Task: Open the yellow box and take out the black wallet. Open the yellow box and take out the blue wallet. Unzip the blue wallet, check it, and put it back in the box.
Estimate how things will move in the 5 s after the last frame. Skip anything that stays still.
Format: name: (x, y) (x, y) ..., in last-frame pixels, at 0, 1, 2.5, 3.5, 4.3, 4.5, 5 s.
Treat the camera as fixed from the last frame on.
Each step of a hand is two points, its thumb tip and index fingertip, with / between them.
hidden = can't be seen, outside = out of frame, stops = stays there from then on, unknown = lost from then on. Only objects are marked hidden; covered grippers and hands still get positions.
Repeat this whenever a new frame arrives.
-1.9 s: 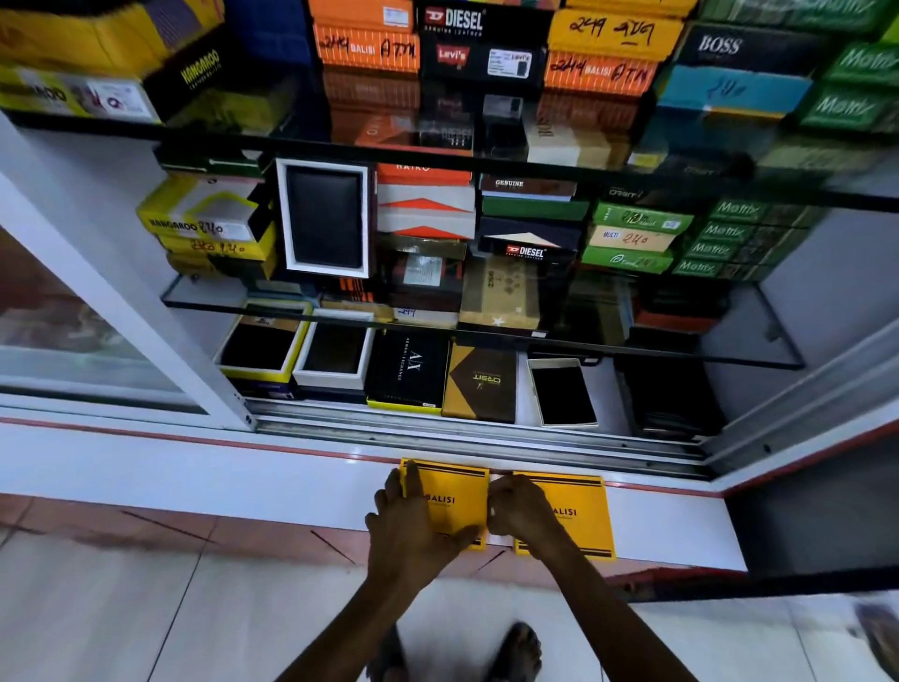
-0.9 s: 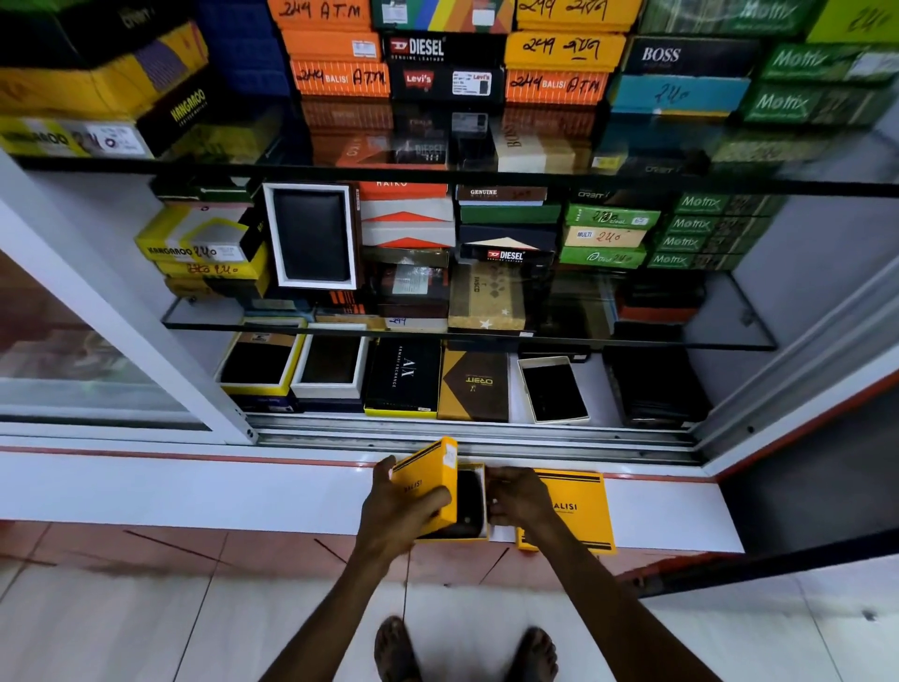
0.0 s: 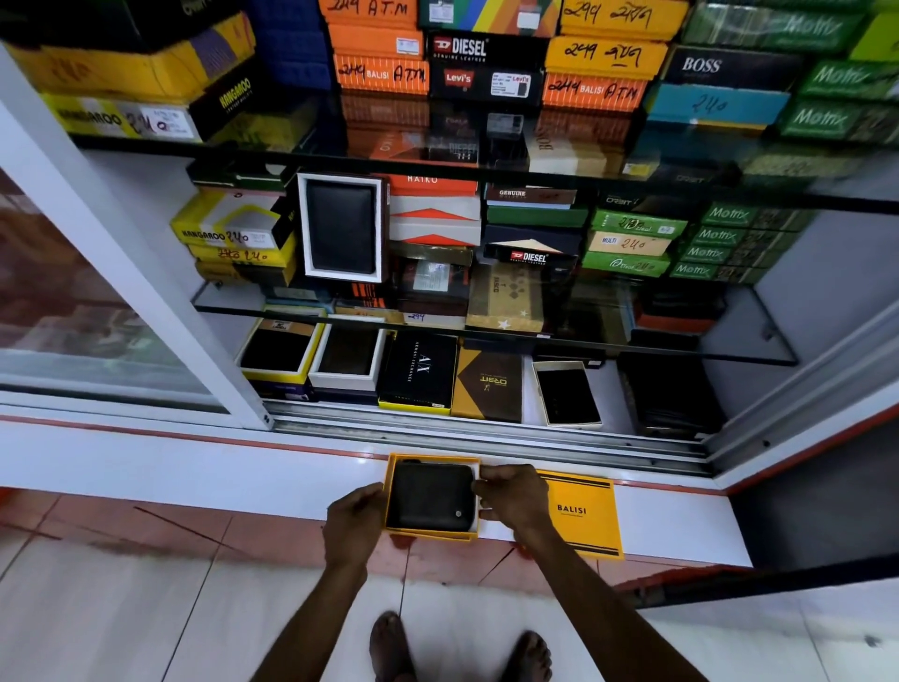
yellow Balisi wallet box: (576, 515) (575, 513) (579, 512) (581, 514) (617, 526) stops
blue zip wallet: hidden hidden (577, 511) (573, 512) (582, 469) (565, 461) (538, 429)
left hand: (384, 497)/(392, 492) (577, 497)/(540, 480) (517, 511)/(524, 500) (533, 499)/(527, 517) (588, 401)/(588, 431) (582, 391)/(588, 422) (559, 360)/(554, 390)
right hand: (477, 488)/(478, 481) (632, 502)/(614, 529) (631, 515)/(627, 525) (585, 492)/(604, 503) (622, 394)/(601, 360) (611, 385)/(589, 369) (611, 400)/(609, 395)

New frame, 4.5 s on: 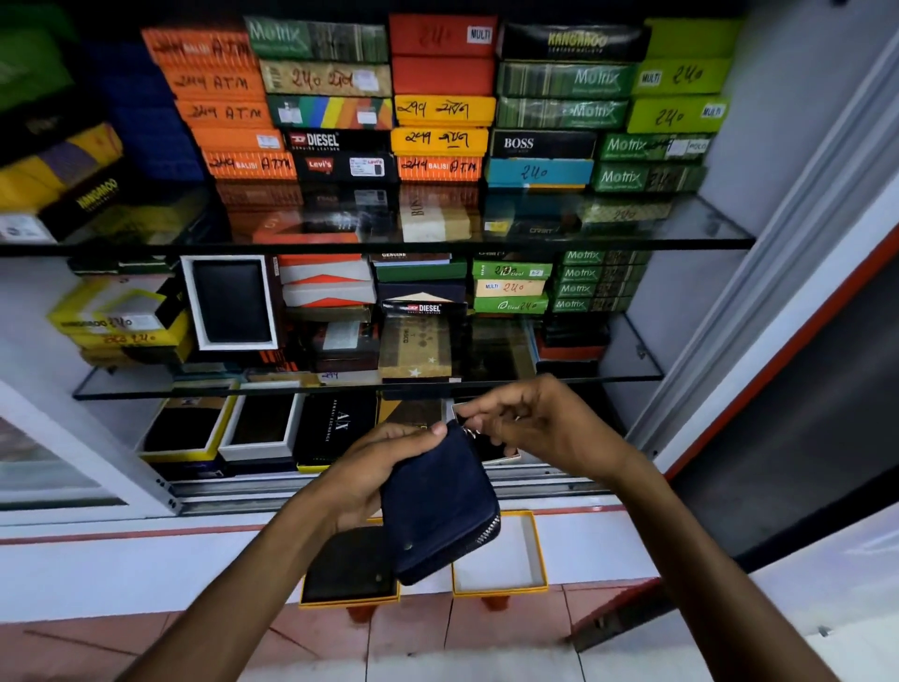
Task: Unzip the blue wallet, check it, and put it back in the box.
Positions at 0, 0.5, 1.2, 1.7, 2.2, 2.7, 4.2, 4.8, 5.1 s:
blue zip wallet: (438, 502) (405, 475) (455, 396) (452, 358) (439, 375) (426, 424) (485, 371) (492, 511) (497, 548)
left hand: (446, 432)/(456, 461) (422, 406)/(428, 435) (429, 393)/(445, 398) (433, 355)/(454, 359) (417, 373)/(431, 377) (406, 415)/(440, 394) (405, 379)/(404, 400) (455, 511)/(448, 481) (469, 540)/(467, 532)
right hand: (476, 422)/(458, 410) (465, 438)/(463, 433) (517, 387)/(517, 389) (445, 434)/(445, 419) (493, 386)/(496, 380) (494, 357)/(486, 348) (555, 392)/(558, 374) (529, 516)/(533, 487) (527, 546)/(528, 539)

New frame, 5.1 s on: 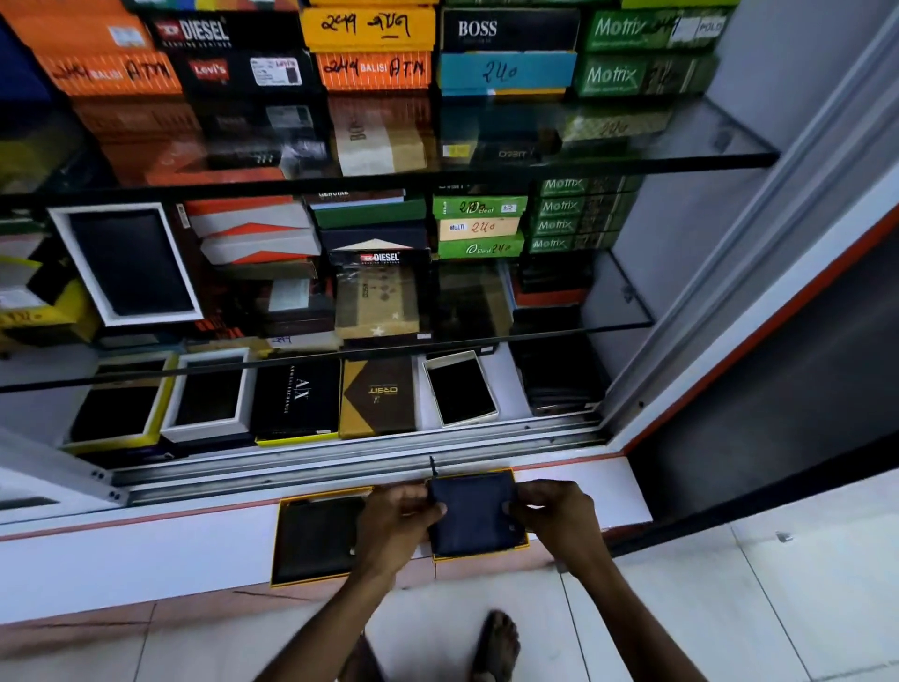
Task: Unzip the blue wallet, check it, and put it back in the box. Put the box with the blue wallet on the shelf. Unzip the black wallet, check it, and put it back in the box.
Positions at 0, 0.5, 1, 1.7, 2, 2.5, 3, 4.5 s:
yellow Balisi wallet box: (323, 534) (323, 534) (323, 534) (323, 534) (323, 534) (323, 534) (317, 541) (279, 582)
yellow Balisi wallet box: (478, 516) (476, 515) (462, 449) (449, 244) stops
black zip wallet: (320, 537) (320, 537) (320, 537) (320, 537) (320, 537) (320, 537) (315, 542) (227, 504)
blue zip wallet: (476, 513) (476, 515) (463, 449) (451, 250) (453, 246) (446, 243) stops
left hand: (445, 510)/(443, 502) (459, 512)/(442, 515) (418, 455)/(403, 431) (410, 266)/(401, 235) (421, 262)/(399, 227) (306, 480)/(299, 464) (311, 581)/(271, 530) (233, 424)/(267, 440)
right hand: (507, 510)/(508, 502) (506, 513)/(520, 493) (510, 454)/(519, 431) (486, 258)/(499, 233) (488, 258)/(509, 226) (373, 484)/(368, 469) (335, 562)/(367, 485) (293, 396)/(301, 407)

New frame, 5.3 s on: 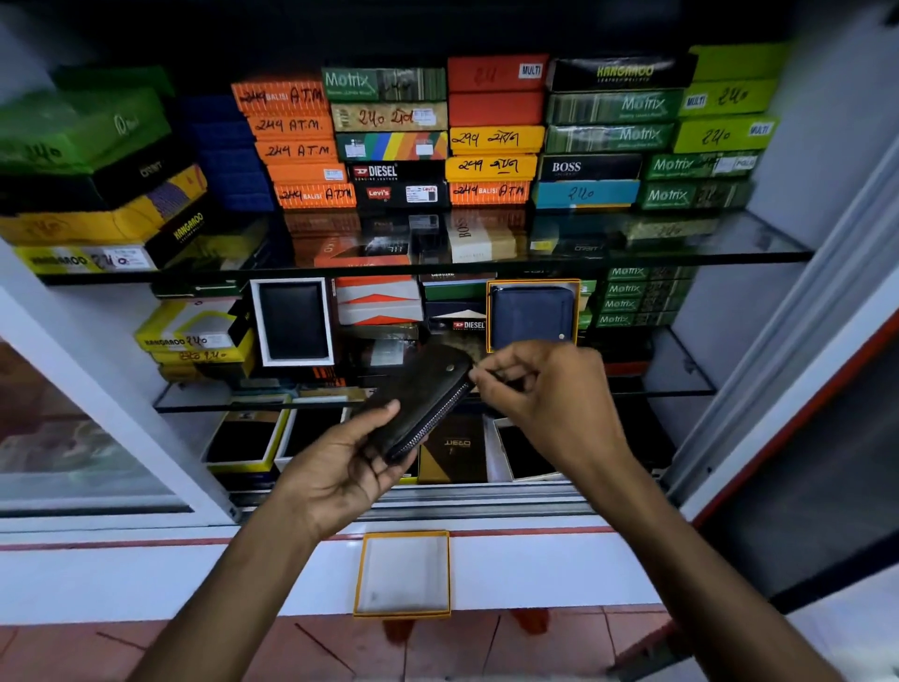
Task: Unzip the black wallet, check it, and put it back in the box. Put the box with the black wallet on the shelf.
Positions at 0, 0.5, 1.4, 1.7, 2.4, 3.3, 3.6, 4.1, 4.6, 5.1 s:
yellow Balisi wallet box: (403, 574) (403, 574) (403, 574) (403, 574) (403, 574) (403, 574) (403, 574) (400, 571) (393, 532) (401, 334)
black zip wallet: (419, 402) (415, 363) (421, 423) (475, 440) (470, 371) (422, 446) (401, 530) (397, 568) (390, 532) (399, 334)
left hand: (402, 413)/(413, 412) (412, 370)/(424, 370) (388, 429)/(431, 402) (445, 443)/(473, 425) (427, 364)/(445, 355) (379, 465)/(372, 444) (372, 540)/(369, 511) (374, 563)/(360, 551) (359, 533)/(352, 519) (366, 343)/(352, 316)
right hand: (476, 374)/(480, 371) (433, 409)/(435, 398) (464, 342)/(457, 342) (444, 359)/(440, 354) (536, 379)/(514, 374) (493, 460)/(484, 434) (443, 549)/(442, 524) (432, 570)/(446, 556) (441, 536)/(445, 518) (451, 345)/(463, 318)

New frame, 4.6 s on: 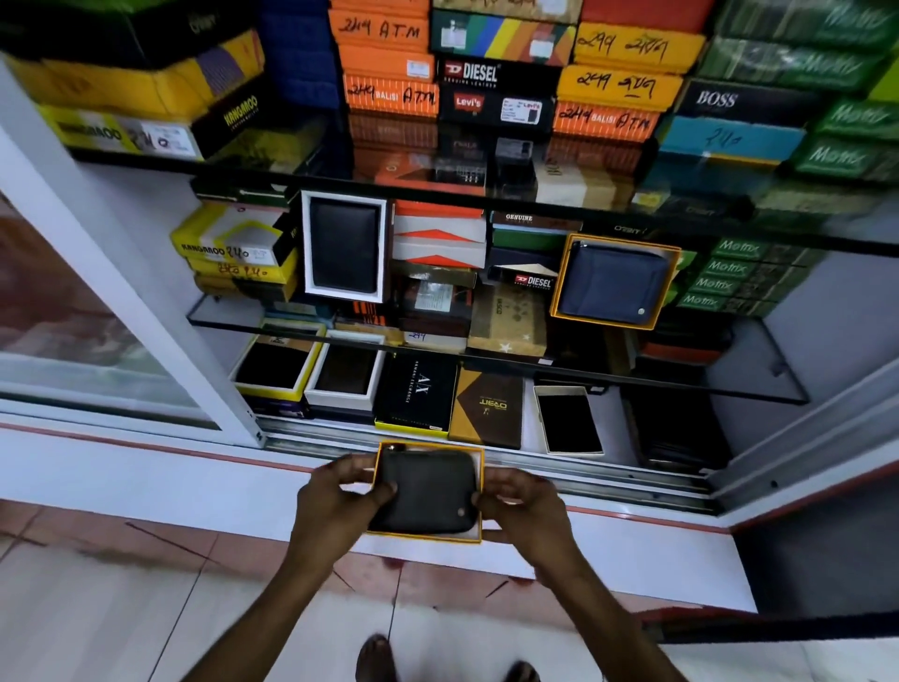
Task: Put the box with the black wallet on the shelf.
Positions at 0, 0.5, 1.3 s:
yellow Balisi wallet box: (427, 491) (479, 281) (479, 255)
black zip wallet: (426, 491) (474, 287) (475, 263)
left hand: (391, 484)/(385, 469) (432, 285)/(419, 251) (453, 266)/(435, 234)
right hand: (475, 501)/(480, 482) (527, 303)/(543, 273) (506, 284)/(528, 248)

